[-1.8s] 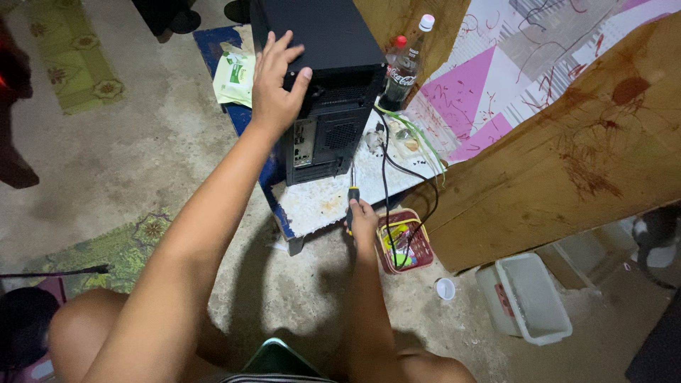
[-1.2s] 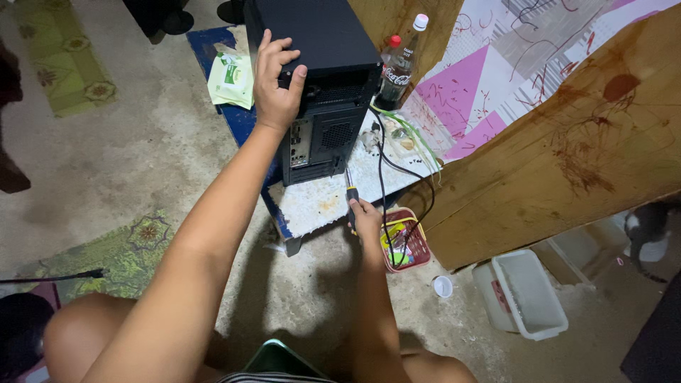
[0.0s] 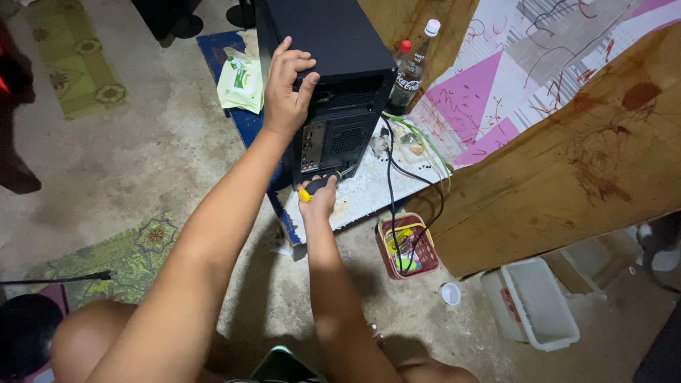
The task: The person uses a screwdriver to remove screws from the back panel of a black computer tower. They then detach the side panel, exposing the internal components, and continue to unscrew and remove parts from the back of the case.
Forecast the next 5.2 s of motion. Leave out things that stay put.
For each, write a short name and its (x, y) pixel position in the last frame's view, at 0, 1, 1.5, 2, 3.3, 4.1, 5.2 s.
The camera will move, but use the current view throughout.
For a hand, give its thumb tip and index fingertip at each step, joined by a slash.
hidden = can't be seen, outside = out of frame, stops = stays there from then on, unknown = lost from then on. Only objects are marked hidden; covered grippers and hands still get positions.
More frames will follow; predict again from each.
black computer tower: (328, 89) (327, 86) (324, 89) (321, 88) (307, 85) (308, 86) (292, 88)
yellow and black screwdriver: (320, 184) (330, 186) (329, 184) (342, 188) (342, 185) (362, 186) (329, 208)
left hand: (319, 74)/(310, 66) (373, 64)/(388, 45) (371, 62)/(379, 49) (374, 60)/(380, 49) (367, 55)/(369, 46) (375, 56)/(373, 37) (335, 79)/(339, 37)
right hand: (336, 177)/(324, 177) (337, 180)/(327, 185) (336, 178)/(327, 181) (347, 183)/(336, 192) (341, 180)/(342, 177) (355, 192)/(365, 177) (321, 208)/(326, 202)

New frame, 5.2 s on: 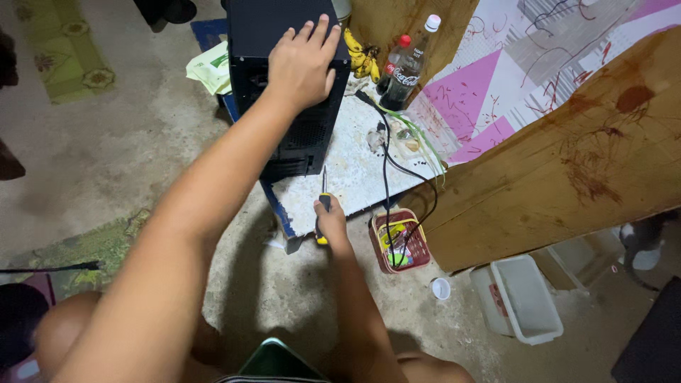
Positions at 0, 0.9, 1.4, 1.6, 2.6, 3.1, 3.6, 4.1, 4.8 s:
yellow and black screwdriver: (325, 203) (302, 197) (289, 191) (287, 190) (301, 197) (299, 192) (329, 197) (338, 163) (324, 155)
right hand: (316, 203)/(321, 197) (301, 183)/(298, 196) (288, 182)/(288, 185) (289, 176)/(288, 182) (293, 186)/(293, 192) (293, 183)/(292, 190) (318, 196)/(322, 199) (339, 149)/(338, 143) (327, 139)/(327, 130)

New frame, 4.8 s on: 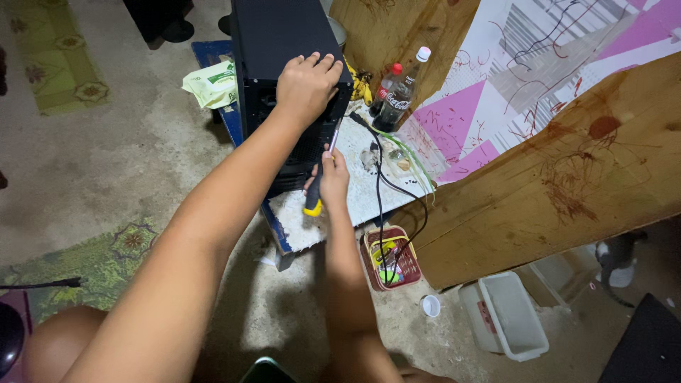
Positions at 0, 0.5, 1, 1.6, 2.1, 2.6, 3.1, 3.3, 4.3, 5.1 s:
yellow and black screwdriver: (323, 170) (347, 183) (321, 199) (316, 195) (301, 189) (313, 199) (322, 197) (321, 196) (320, 212) (313, 202)
left hand: (335, 90)/(338, 62) (333, 90)/(337, 62) (333, 90)/(337, 61) (333, 88)/(337, 60) (334, 89)/(337, 62) (333, 89)/(337, 62) (339, 103)/(350, 56) (343, 111)/(357, 63) (345, 106)/(353, 74) (342, 106)/(349, 74)
right hand: (327, 155)/(326, 147) (356, 169)/(350, 162) (322, 183)/(318, 177) (319, 178)/(316, 173) (313, 173)/(309, 165) (314, 178)/(313, 171) (319, 180)/(320, 171) (318, 182)/(319, 173) (316, 197)/(317, 189) (311, 185)/(312, 177)

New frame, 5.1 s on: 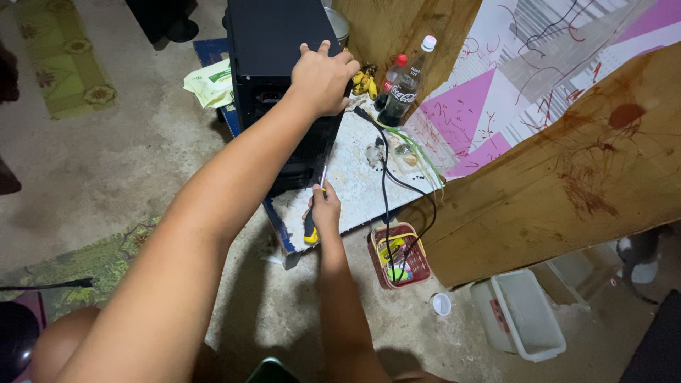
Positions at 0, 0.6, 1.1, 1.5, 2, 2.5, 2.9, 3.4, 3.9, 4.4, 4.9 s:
yellow and black screwdriver: (318, 202) (315, 201) (339, 196) (343, 214) (323, 216) (313, 212) (295, 205) (301, 200) (329, 207) stops
left hand: (344, 103)/(350, 69) (343, 103)/(349, 70) (345, 106)/(349, 71) (345, 104)/(350, 70) (346, 105)/(350, 68) (346, 103)/(349, 69) (346, 104)/(349, 69) (350, 97)/(347, 66) (362, 95)/(361, 69) (259, 94)/(243, 38) (264, 120)/(224, 74)
right hand: (315, 185)/(316, 177) (312, 186)/(313, 179) (328, 190)/(328, 182) (334, 208)/(339, 200) (315, 211)/(321, 202) (307, 205)/(314, 197) (294, 194)/(305, 188) (298, 192)/(306, 184) (323, 201)/(330, 196) stops

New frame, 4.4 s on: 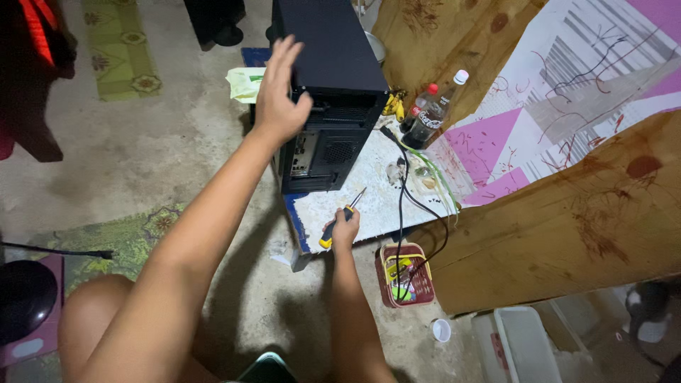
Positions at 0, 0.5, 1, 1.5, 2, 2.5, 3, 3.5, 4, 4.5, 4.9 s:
yellow and black screwdriver: (343, 216) (343, 215) (343, 214) (345, 216) (347, 218) (347, 215) (377, 180) (390, 124) (374, 119) (376, 178) (362, 204)
left hand: (302, 95)/(298, 46) (299, 121)/(271, 76) (302, 103)/(314, 56) (299, 100)/(317, 68) (297, 104)/(320, 74) (300, 102)/(317, 63) (300, 107)/(302, 59) (291, 100)/(300, 53) (278, 91)/(290, 48) (276, 89)/(253, 29) (327, 82)/(321, 48)
right hand: (339, 209)/(345, 206) (339, 209)/(345, 206) (339, 208)/(346, 204) (340, 209)/(347, 206) (345, 210)/(354, 209) (343, 209)/(350, 208) (372, 164)/(380, 171) (366, 128)/(385, 110) (357, 117)/(373, 106) (374, 160)/(383, 167) (354, 202)/(370, 197)

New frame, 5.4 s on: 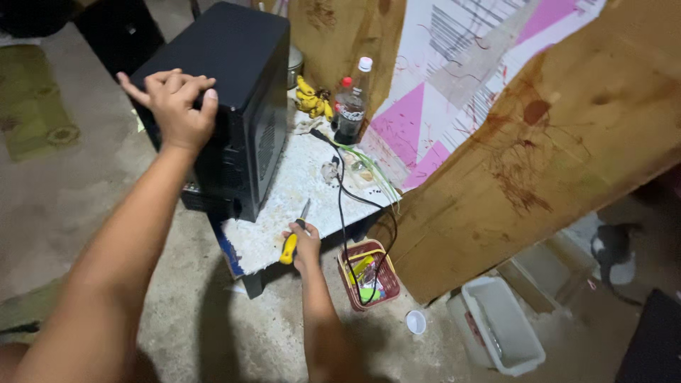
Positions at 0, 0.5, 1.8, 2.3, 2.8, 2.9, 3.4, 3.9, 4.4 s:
black computer tower: (218, 115) (212, 118) (205, 106) (215, 107) (225, 108) (240, 110) (244, 114) (236, 109) (217, 116)
yellow and black screwdriver: (298, 228) (288, 208) (271, 208) (281, 217) (286, 219) (285, 219) (285, 220) (286, 219) (270, 207)
left hand: (213, 94)/(212, 92) (211, 97)/(212, 94) (133, 75)/(140, 54) unknown
right hand: (296, 226)/(301, 225) (285, 219)/(294, 206) (287, 222)/(271, 215) (281, 237)/(280, 225) (282, 236)/(285, 225) (282, 237)/(284, 225) (284, 238)/(285, 228) (295, 228)/(284, 234) (279, 218)/(265, 221)

